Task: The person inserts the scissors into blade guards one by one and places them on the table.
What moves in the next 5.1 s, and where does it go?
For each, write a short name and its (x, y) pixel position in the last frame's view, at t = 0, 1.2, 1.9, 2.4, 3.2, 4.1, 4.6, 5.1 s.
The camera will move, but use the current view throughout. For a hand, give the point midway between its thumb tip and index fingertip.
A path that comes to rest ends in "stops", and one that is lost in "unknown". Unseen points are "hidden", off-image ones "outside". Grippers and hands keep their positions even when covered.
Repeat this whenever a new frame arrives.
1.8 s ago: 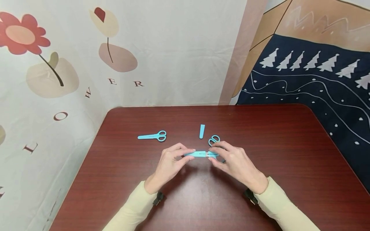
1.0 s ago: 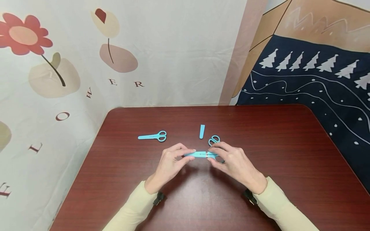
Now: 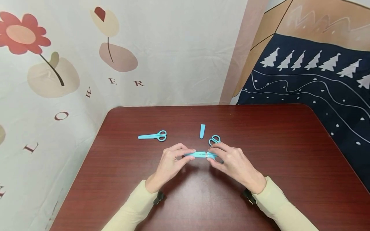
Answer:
blue-handled scissors: (208, 155) (207, 156) (207, 159) (208, 159) (205, 160) (193, 159) (174, 155) (161, 151)
blue blade guard: (196, 155) (196, 155) (194, 159) (195, 159) (192, 161) (182, 158) (163, 156) (150, 152)
left hand: (190, 156) (191, 158) (191, 161) (192, 161) (193, 163) (180, 160) (162, 158) (149, 154)
right hand: (204, 157) (202, 157) (203, 160) (203, 161) (200, 161) (204, 155) (217, 152) (229, 146)

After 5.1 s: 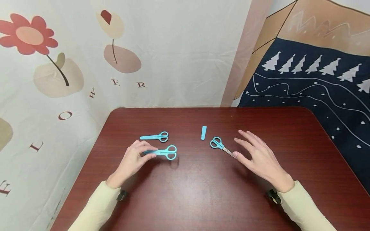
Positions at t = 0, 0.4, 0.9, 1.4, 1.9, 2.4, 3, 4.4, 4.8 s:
blue-handled scissors: (163, 152) (158, 149) (157, 149) stops
blue blade guard: (152, 152) (148, 149) stops
blue-handled scissors: (223, 147) (223, 147) (223, 147) (223, 147) (223, 147) (223, 147) (220, 144) (230, 149) (230, 152)
left hand: (151, 154) (146, 150) (145, 149) (144, 150) (144, 149) (148, 150) (153, 154) (166, 154) (171, 152)

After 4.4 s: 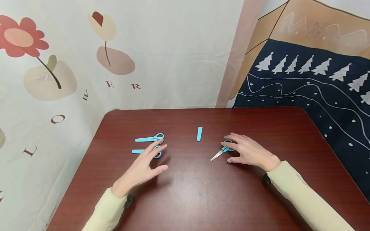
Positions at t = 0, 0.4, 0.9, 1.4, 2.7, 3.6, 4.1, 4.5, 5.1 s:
blue-handled scissors: (223, 150) (225, 154) (227, 154) (231, 154) (236, 155) (237, 155) (237, 155) (232, 151) (223, 150)
blue blade guard: (199, 133) (199, 133) (199, 133) (199, 133) (199, 133) (202, 138) (202, 140) (199, 142) (191, 145)
left hand: (161, 156) (166, 154) (180, 144) (194, 134) (195, 132) (201, 139) (198, 141) (197, 143) (189, 147)
right hand: (221, 153) (221, 156) (224, 156) (229, 157) (233, 158) (234, 157) (234, 157) (228, 154) (220, 152)

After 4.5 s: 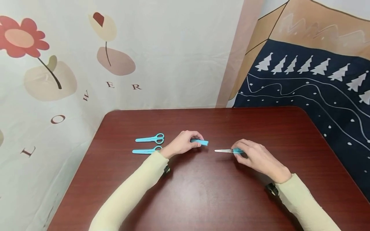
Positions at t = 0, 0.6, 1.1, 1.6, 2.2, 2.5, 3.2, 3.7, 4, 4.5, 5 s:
blue-handled scissors: (232, 151) (224, 149) (220, 151) (215, 151) (214, 154) (213, 153) (212, 153) (211, 153) stops
blue blade guard: (199, 142) (192, 145) (189, 149) (185, 151) (186, 154) (187, 154) (188, 153) (190, 154) (192, 155) stops
left hand: (197, 143) (189, 147) (186, 151) (183, 153) (184, 156) (184, 156) (186, 155) (188, 156) (189, 157) stops
right hand: (228, 154) (220, 152) (217, 154) (213, 154) (211, 156) (210, 155) (208, 155) (207, 156) stops

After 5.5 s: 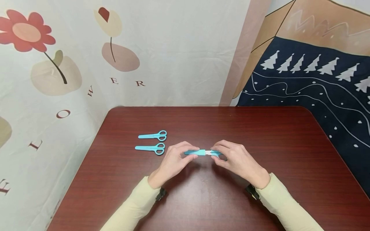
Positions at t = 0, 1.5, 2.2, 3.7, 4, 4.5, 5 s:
blue-handled scissors: (211, 153) (210, 153) (211, 153) (209, 154) (209, 154) (207, 157) (203, 158)
right hand: (207, 156) (206, 156) (206, 155) (204, 156) (202, 156) (202, 160) (198, 160)

